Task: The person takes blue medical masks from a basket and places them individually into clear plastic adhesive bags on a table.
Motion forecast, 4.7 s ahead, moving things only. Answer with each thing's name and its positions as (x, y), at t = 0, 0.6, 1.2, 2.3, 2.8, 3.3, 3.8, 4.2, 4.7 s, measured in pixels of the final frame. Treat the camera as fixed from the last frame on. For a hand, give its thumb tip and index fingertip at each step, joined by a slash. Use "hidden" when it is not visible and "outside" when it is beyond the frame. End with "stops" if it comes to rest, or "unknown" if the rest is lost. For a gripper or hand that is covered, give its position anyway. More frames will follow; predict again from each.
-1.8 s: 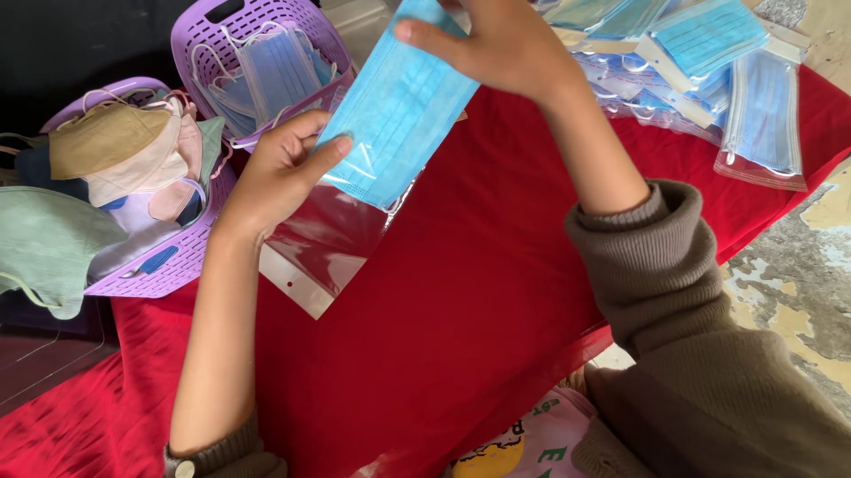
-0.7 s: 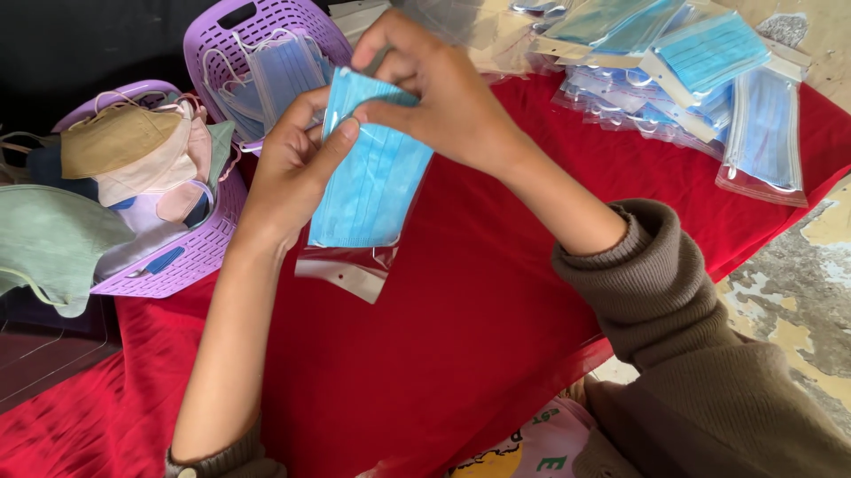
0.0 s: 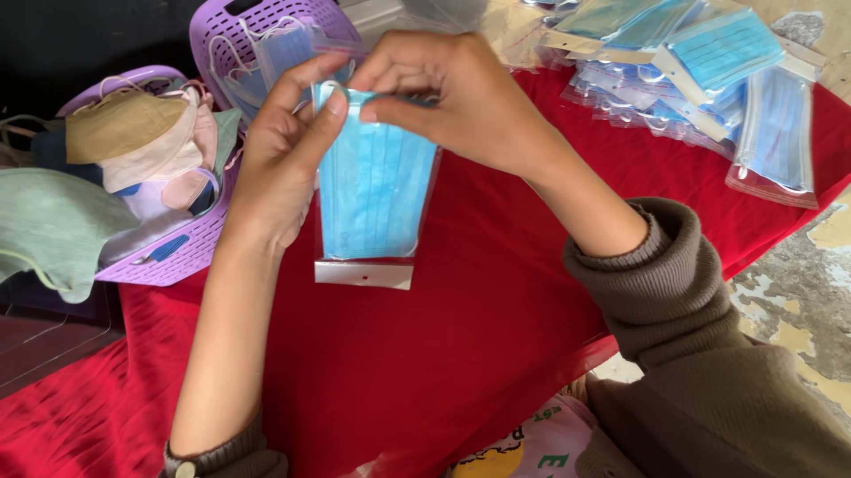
bright blue medical mask: (376, 175) (421, 263) (415, 279) outside outside stops
clear plastic adhesive bag: (374, 183) (412, 276) (410, 287) outside (538, 0) stops
pale blue medical mask: (289, 56) (289, 56) (289, 56) (289, 56) (289, 56) (289, 56) (289, 56) (291, 55) outside
left hand: (341, 99)/(343, 57) (372, 218)/(353, 177) (425, 309)/(394, 250) (366, 278)/(351, 232) (374, 274)/(360, 233) (291, 148)/(285, 126) (281, 101)/(247, 79) (252, 82)/(237, 60) (191, 41)/(185, 46)
right hand: (353, 117)/(349, 99) (443, 170)/(451, 160) (428, 268)/(399, 223) outside (416, 138)/(423, 110) (390, 234)/(379, 223) (388, 230)/(378, 221) (387, 231)/(377, 220) (450, 122)/(423, 103)

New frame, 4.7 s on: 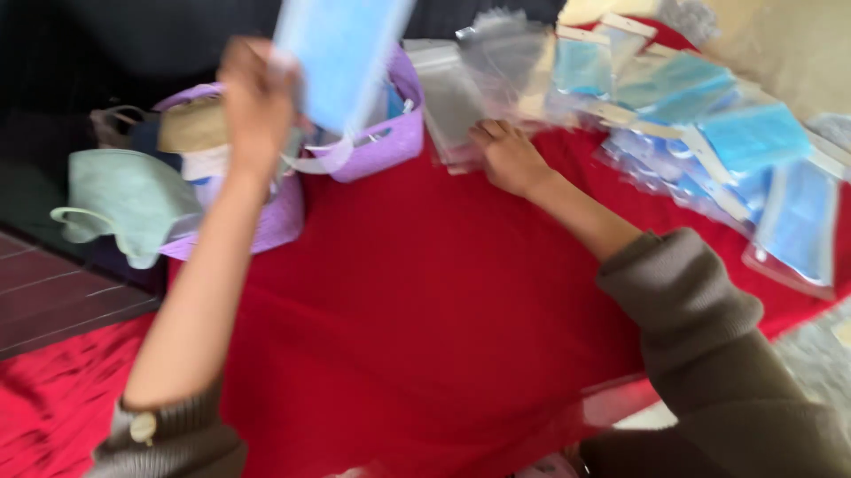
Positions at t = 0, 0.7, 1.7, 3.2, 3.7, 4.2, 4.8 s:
pale blue medical mask: (343, 53) (427, 295) (417, 309) (417, 309) (451, 255) (445, 263) (456, 231)
clear plastic adhesive bag: (455, 106) (461, 111) (433, 218) (361, 291) (361, 305) (369, 324) (377, 306)
left hand: (286, 72)/(280, 75) (386, 303)/(381, 297) (422, 237)/(380, 166) (337, 244)/(366, 230) (349, 246)/(362, 240) (384, 273)/(390, 269) (365, 253)/(378, 251)
right hand: (486, 165)/(464, 145) (478, 152)/(485, 149) (398, 194)/(399, 204) (382, 298)/(373, 281) (414, 251)/(406, 236) (414, 251)/(409, 240) (423, 215)/(413, 202)

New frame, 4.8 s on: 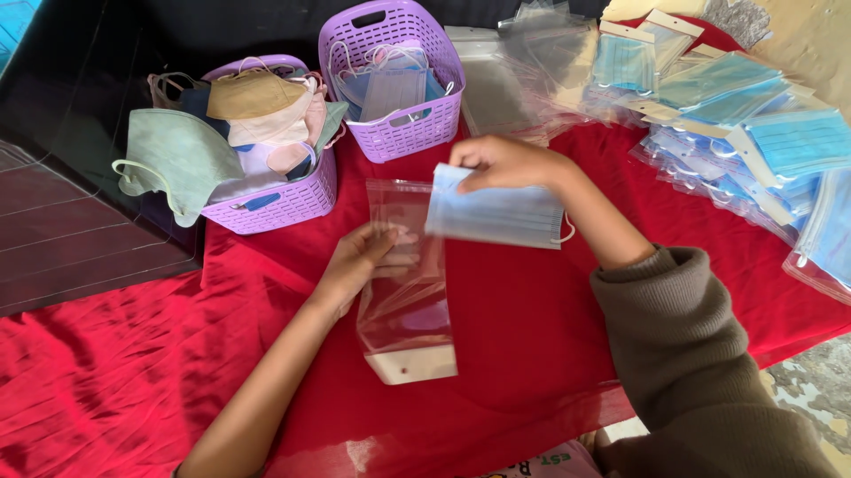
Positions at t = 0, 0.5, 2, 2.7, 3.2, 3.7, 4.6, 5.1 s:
pale blue medical mask: (496, 212) (545, 164) (494, 211) (501, 212) (507, 207) (508, 221) (496, 247) (484, 245)
clear plastic adhesive bag: (406, 285) (432, 318) (413, 339) (398, 339) (394, 345) (403, 343) (387, 351) (388, 351)
left hand: (397, 231)/(409, 231) (426, 255)/(443, 246) (425, 256)/(437, 238) (424, 256)/(433, 242) (426, 257)/(434, 245) (427, 255)/(434, 240) (428, 257)/(435, 244) (428, 260)/(436, 249)
right hand: (458, 197)/(448, 184) (505, 128)/(500, 124) (451, 184)/(443, 182) (453, 194)/(444, 181) (453, 190)/(437, 169) (451, 196)/(432, 178) (450, 242)/(434, 222) (444, 238)/(431, 220)

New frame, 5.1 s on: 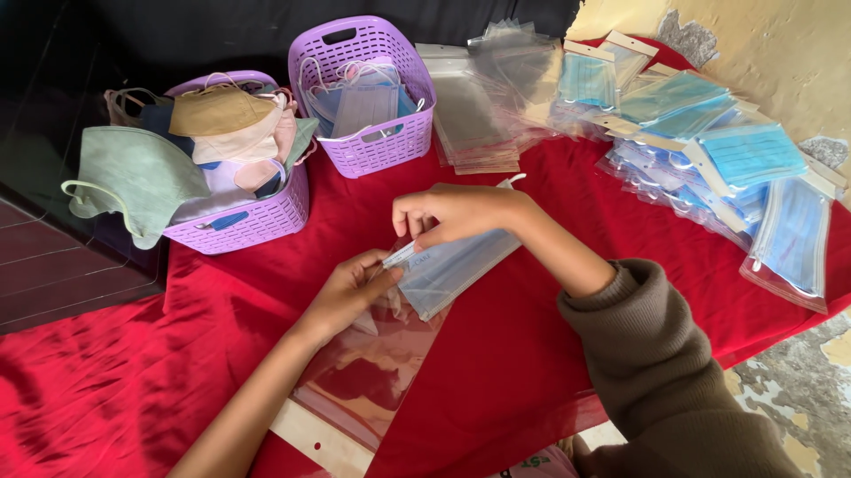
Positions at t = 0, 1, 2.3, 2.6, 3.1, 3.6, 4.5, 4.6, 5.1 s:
pale blue medical mask: (455, 258) (424, 242) (386, 300) (413, 262) (415, 267) (439, 272) (656, 96) stops
clear plastic adhesive bag: (362, 369) (374, 355) (387, 312) (409, 274) (414, 275) (433, 278) (656, 96) (659, 92) (657, 87)
left hand: (401, 274)/(409, 263) (387, 262)/(394, 252) (346, 229)/(348, 217) (383, 251)/(358, 217) (427, 297)/(386, 248) (427, 302)/(390, 232) (393, 272)/(373, 222) (395, 273)/(378, 224) (393, 260)/(380, 215)
right hand: (416, 252)/(403, 234) (428, 186)/(425, 137) (377, 227)/(374, 222) (418, 190)/(416, 185) (389, 244)/(369, 216) (430, 223)/(435, 219) (684, 105)/(688, 97) (687, 106)/(690, 94) (582, 146)/(574, 135)

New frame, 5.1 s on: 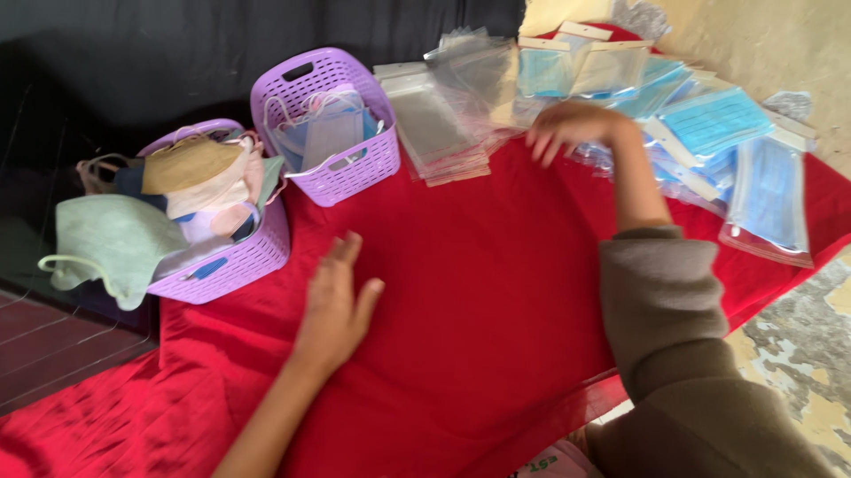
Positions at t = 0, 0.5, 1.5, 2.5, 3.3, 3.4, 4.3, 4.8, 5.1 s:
pale blue medical mask: (332, 134) (332, 134) (322, 38) (441, 292) stops
clear plastic adhesive bag: (432, 125) (432, 125) (432, 125) (436, 124) (409, 256) (407, 250) (397, 380) (390, 368) (392, 353)
left hand: (373, 274)/(354, 232) (304, 126)/(294, 123) (304, 85)/(294, 84) (391, 272)/(405, 267) (394, 268)/(404, 266) (387, 262)/(399, 264) (341, 295)/(440, 300) (361, 283)/(438, 294) (395, 280)/(425, 277)
right hand: (547, 134)/(539, 125) (517, 168)/(525, 179) (508, 159)/(517, 168) (467, 148)/(464, 145) (419, 198)/(410, 206) (419, 174)/(404, 187) (429, 285)/(421, 289) (415, 278)/(412, 280) (404, 247)/(377, 230)

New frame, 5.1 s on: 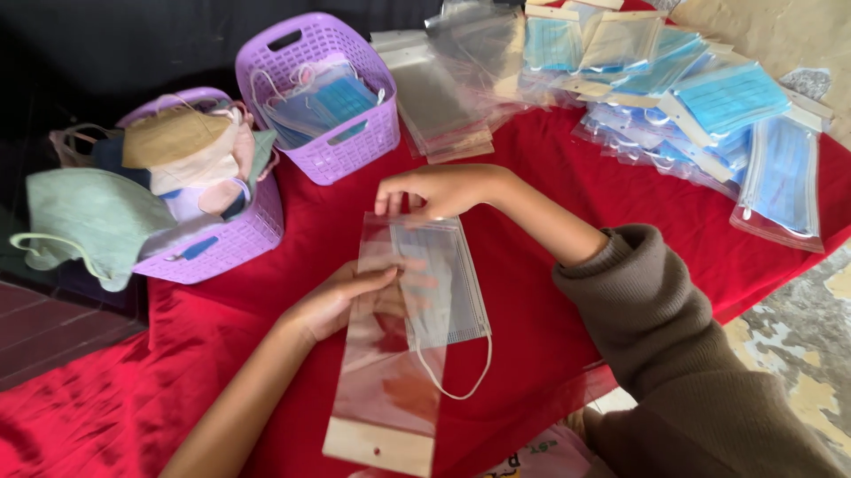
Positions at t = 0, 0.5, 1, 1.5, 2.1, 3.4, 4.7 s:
pale blue medical mask: (440, 280) (441, 283) (465, 222) (453, 233) (466, 246) (477, 208) (468, 260)
clear plastic adhesive bag: (392, 343) (373, 378) (364, 356) (381, 350) (379, 346) (381, 363) (378, 385)
left hand: (395, 268)/(425, 264) (401, 279)/(415, 281) (405, 276)/(411, 269) (406, 272)/(412, 266) (385, 267)/(393, 264) (403, 273)/(415, 271) (418, 288)/(424, 282)
right hand: (403, 233)/(375, 214) (416, 270)/(399, 268) (448, 202)/(443, 206) (442, 208)/(433, 207) (432, 256)/(394, 241) (432, 187)/(424, 185) (427, 265)/(414, 256)

